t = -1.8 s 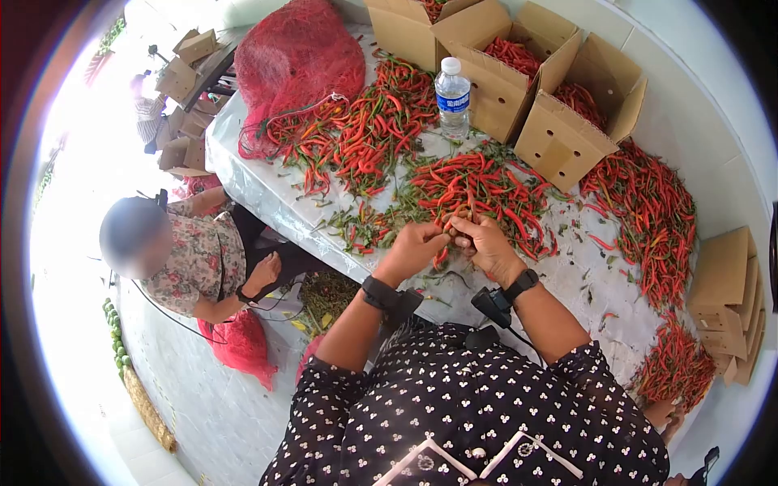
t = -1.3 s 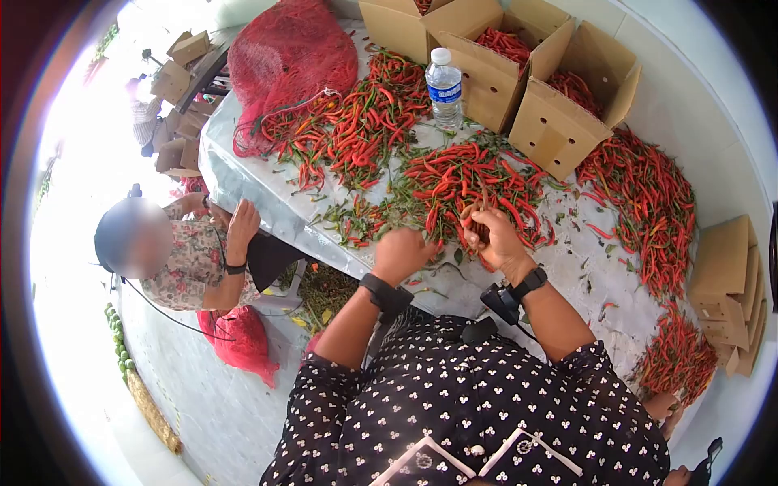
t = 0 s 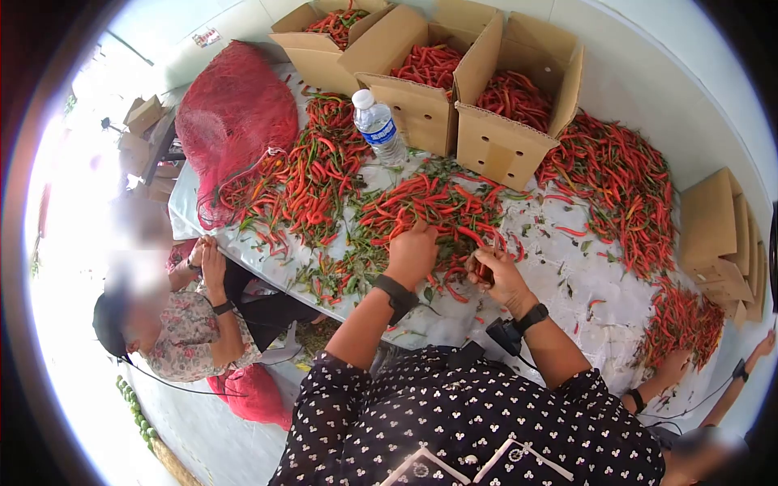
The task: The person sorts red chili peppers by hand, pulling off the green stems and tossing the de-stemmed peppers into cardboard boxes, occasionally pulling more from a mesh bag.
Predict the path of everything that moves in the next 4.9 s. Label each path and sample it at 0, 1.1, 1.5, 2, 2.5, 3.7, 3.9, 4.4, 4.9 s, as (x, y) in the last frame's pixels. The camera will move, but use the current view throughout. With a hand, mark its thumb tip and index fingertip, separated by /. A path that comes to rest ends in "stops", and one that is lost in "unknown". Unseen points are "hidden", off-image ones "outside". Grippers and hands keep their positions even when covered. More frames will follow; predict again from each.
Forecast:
bunch of small red chili peppers: (481, 270) (443, 213) (452, 219) (459, 248) (421, 251) (418, 241) (404, 258) (431, 211) (417, 251)
handful of green chili peppers: hidden (407, 249) (399, 242) (389, 252) (397, 250) (390, 257) (366, 266) (371, 265) (381, 246)
left hand: (435, 248)/(430, 236) (410, 251)/(416, 251) (414, 244)/(413, 241) (401, 252)/(399, 254) (395, 254)/(399, 237) (398, 257)/(396, 260) (375, 258)/(385, 267) (366, 256)/(377, 259) (387, 246)/(392, 250)
right hand: (477, 256)/(471, 260) (434, 221)/(439, 215) (435, 227)/(439, 220) (460, 230)/(459, 233) (423, 257)/(417, 249) (402, 247)/(400, 246) (392, 268)/(397, 265) (425, 220)/(434, 220) (402, 258)/(410, 251)

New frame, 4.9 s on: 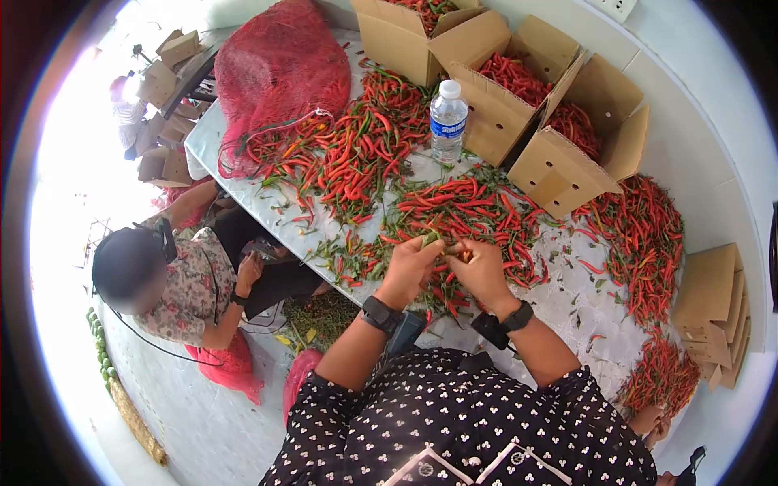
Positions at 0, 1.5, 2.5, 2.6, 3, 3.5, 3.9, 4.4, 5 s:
bunch of small red chili peppers: (462, 254) (547, 269) (540, 240) (533, 238) (522, 263) (515, 270) (555, 236) (529, 262) (519, 270)
few greenish chili peppers: hidden hidden hidden hidden (500, 256) (481, 251) (462, 244) (503, 257) (489, 277)
left hand: (436, 241)/(440, 247) (412, 81)/(413, 74) (433, 271)/(436, 249) (442, 269)/(446, 249) (501, 262)/(499, 261) (487, 254)/(489, 259) (463, 234)/(471, 249) (498, 258)/(497, 255) (491, 280)/(486, 284)
right hand: (446, 257)/(454, 252) (532, 265)/(529, 267) (537, 248)/(539, 238) (532, 247)/(534, 237) (506, 268)/(506, 264) (498, 278)/(498, 279) (549, 241)/(548, 235) (519, 251)/(516, 251) (509, 267)/(513, 270)

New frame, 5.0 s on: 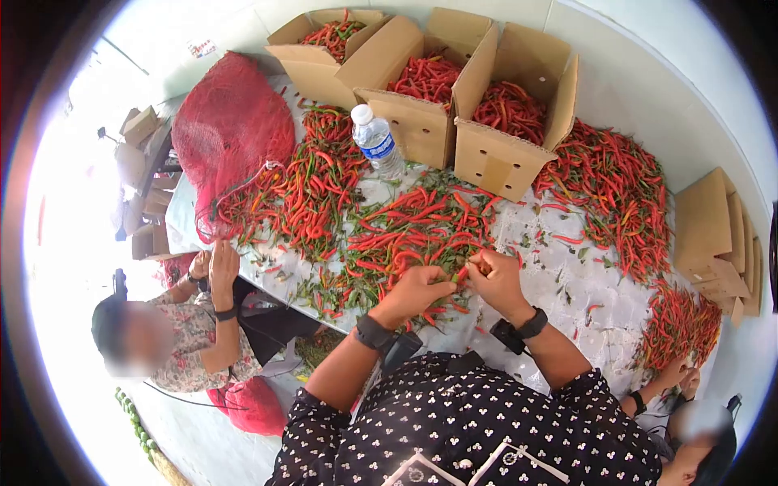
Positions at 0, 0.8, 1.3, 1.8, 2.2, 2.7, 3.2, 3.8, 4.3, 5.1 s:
bunch of small red chili peppers: (479, 266) (509, 305) (532, 297) (561, 361) (561, 370) hidden hidden hidden hidden hidden
few greenish chili peppers: (447, 281) (347, 104) hidden hidden hidden hidden hidden hidden hidden hidden
single red chili pepper: hidden hidden (557, 277) (582, 346) (583, 356) (578, 354) (574, 353) hidden hidden hidden
left hand: (450, 283)/(447, 288) (331, 102)/(340, 102) (376, 251)/(375, 235) (395, 291)/(394, 273) (395, 295)/(395, 276) (391, 294)/(393, 277) (385, 300)/(385, 285) (380, 301)/(379, 285) (382, 298)/(379, 284) (425, 289)/(421, 280)
right hand: (468, 266)/(473, 268) (507, 287)/(501, 299) (551, 277)/(524, 275) (572, 347)/(560, 343) (568, 363)/(559, 352) (538, 426)/(534, 421) (563, 361)/(554, 370) (553, 69)/(535, 74) (533, 298)/(524, 300) (464, 296)/(461, 293)

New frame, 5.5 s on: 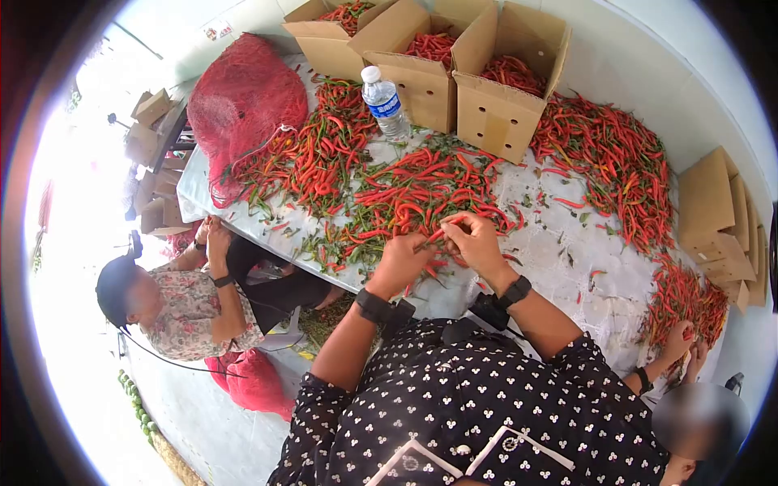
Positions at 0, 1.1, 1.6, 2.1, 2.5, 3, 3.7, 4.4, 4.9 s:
bunch of long red chili peppers: (445, 231) (511, 249) (487, 238) (494, 242) (476, 258) (493, 209) (469, 248) (482, 256) (488, 261)
left hand: (432, 250)/(426, 249) (454, 232)/(447, 227) (470, 239)/(469, 245) (457, 242)/(458, 254) (471, 262)/(464, 268) (462, 257)/(460, 254) (453, 230)/(452, 238) (464, 251)/(463, 251) (461, 258)/(463, 259)
right hand: (446, 226)/(443, 224) (504, 255)/(509, 255) (477, 238)/(476, 244) (493, 230)/(483, 229) (471, 251)/(473, 247) (490, 215)/(495, 206) (466, 259)/(467, 244) (491, 262)/(491, 254) (491, 269)/(489, 259)

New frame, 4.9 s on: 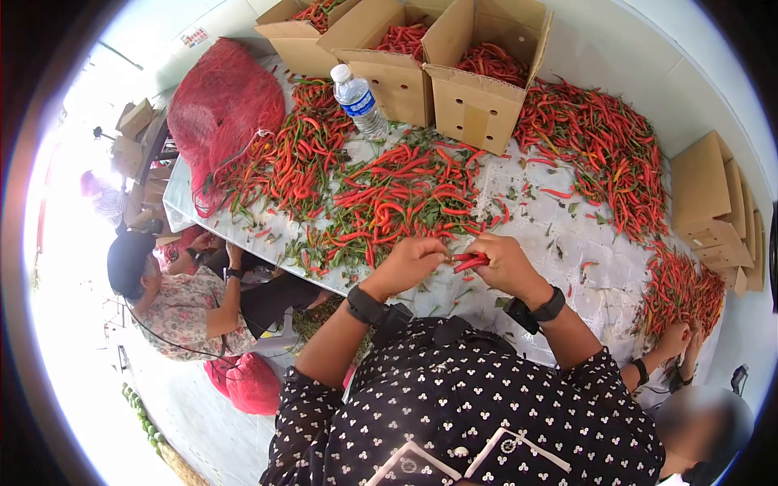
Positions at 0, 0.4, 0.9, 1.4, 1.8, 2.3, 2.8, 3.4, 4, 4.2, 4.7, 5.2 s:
bunch of long red chili peppers: (470, 260) (468, 264) (472, 267) (480, 262) (514, 254) (494, 229) (526, 241) (499, 231) (531, 212) (512, 207) (487, 217) (500, 219)
left hand: (441, 258)/(444, 259) (446, 262)/(446, 258) (450, 263)/(449, 262) (453, 262)/(450, 261) (447, 214)/(445, 210) (462, 239)/(460, 234) (468, 229)/(466, 224) (461, 242)/(465, 235) (452, 242)/(449, 242) (454, 244)/(450, 243) (460, 235)/(457, 237) (473, 253)/(469, 251)
right hand: (474, 268)/(471, 258) (475, 272)/(477, 262) (475, 274)/(477, 265) (470, 275)/(471, 273) (503, 249)/(500, 252) (476, 225)/(478, 232) (521, 224)/(515, 234) (484, 223)/(484, 229) (518, 206)/(517, 213) (503, 212)/(512, 216) (468, 222)/(477, 226) (489, 213)/(487, 216)

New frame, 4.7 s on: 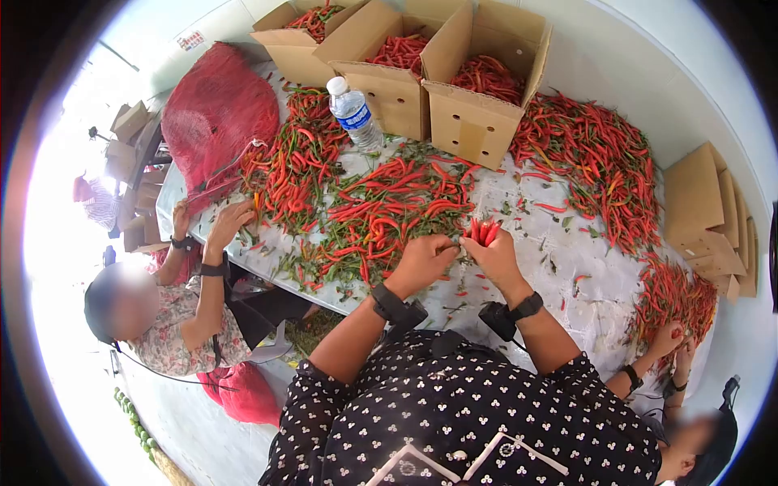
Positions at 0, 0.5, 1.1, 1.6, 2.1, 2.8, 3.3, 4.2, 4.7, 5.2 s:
bunch of long red chili peppers: (483, 234) (496, 236) (481, 236) (475, 229) (508, 223) (469, 216) outside hidden hidden hidden
small red chili pepper: hidden hidden hidden hidden hidden hidden hidden (419, 246) (446, 250) (437, 254)
left hand: (455, 252)/(452, 254) (468, 271)/(465, 269) (431, 229)/(425, 220) (444, 243)/(443, 238) (442, 224)/(441, 222) (445, 229)/(443, 231) (384, 208)/(389, 217) (399, 253)/(398, 252) (394, 251)/(389, 248) (417, 258)/(416, 254)
right hand: (464, 240)/(472, 243) (484, 230)/(482, 234) (467, 233)/(466, 233) (462, 224)/(461, 227) (497, 212)/(493, 220) (455, 219)/(454, 219) (398, 8)/(407, 11) (417, 254)/(418, 247) (438, 256)/(439, 254) (432, 262)/(437, 253)

